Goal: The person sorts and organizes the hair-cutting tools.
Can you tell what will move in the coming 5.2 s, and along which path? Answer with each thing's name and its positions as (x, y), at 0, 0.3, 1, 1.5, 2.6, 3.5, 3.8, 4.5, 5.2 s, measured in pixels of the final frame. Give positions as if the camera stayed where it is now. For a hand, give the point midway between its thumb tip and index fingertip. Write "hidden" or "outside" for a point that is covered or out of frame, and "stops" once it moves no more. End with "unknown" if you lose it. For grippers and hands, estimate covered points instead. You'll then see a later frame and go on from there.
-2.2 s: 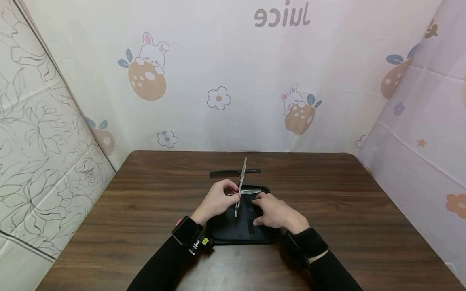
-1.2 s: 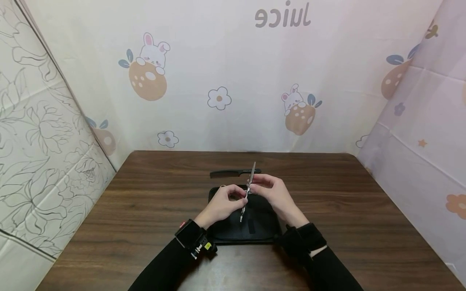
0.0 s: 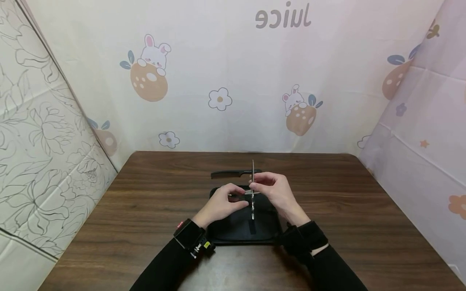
silver hair-cutting scissors: (253, 191) (257, 192) (264, 195) (261, 193) (269, 199) (266, 200) (263, 200) (259, 201) (256, 201)
left hand: (253, 199) (243, 197) (237, 209) stops
right hand: (258, 182) (260, 183) (262, 192) (267, 195) (277, 201) (273, 202) (270, 202) (266, 201) (262, 202)

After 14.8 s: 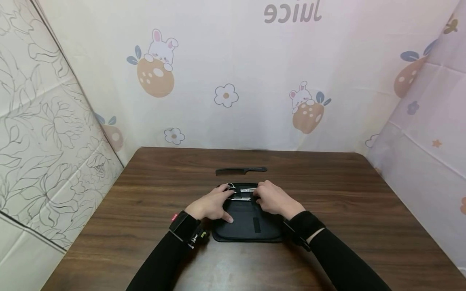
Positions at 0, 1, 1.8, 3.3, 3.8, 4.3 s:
left hand: (241, 205) (242, 205) (241, 188) (248, 197) stops
right hand: (263, 200) (265, 203) (264, 202) (264, 203) (259, 186) (253, 170)

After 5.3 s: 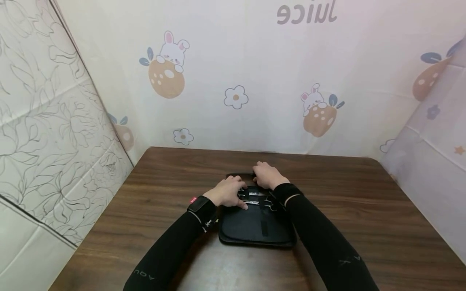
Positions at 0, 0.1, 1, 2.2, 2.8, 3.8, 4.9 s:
black comb: (248, 176) (249, 176) (262, 178) (263, 186) (258, 194) (255, 206) (248, 215)
left hand: (255, 198) (255, 198) (255, 198) (250, 192) (261, 198) (259, 211) (245, 218)
right hand: (261, 178) (262, 180) (276, 182) (282, 195) (276, 202) (268, 212) (281, 222)

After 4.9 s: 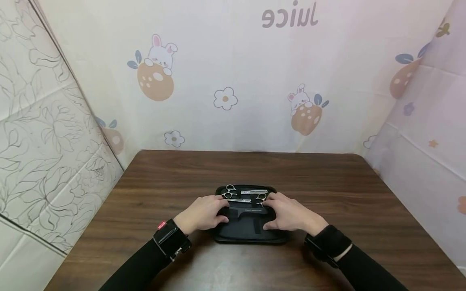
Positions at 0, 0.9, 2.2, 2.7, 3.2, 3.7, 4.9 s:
black comb: (239, 211) (232, 215) (225, 223) (226, 223) (230, 225) (234, 226) (239, 226)
left hand: (236, 214) (225, 218) (220, 226) (223, 226) (227, 228) (231, 230) (236, 232)

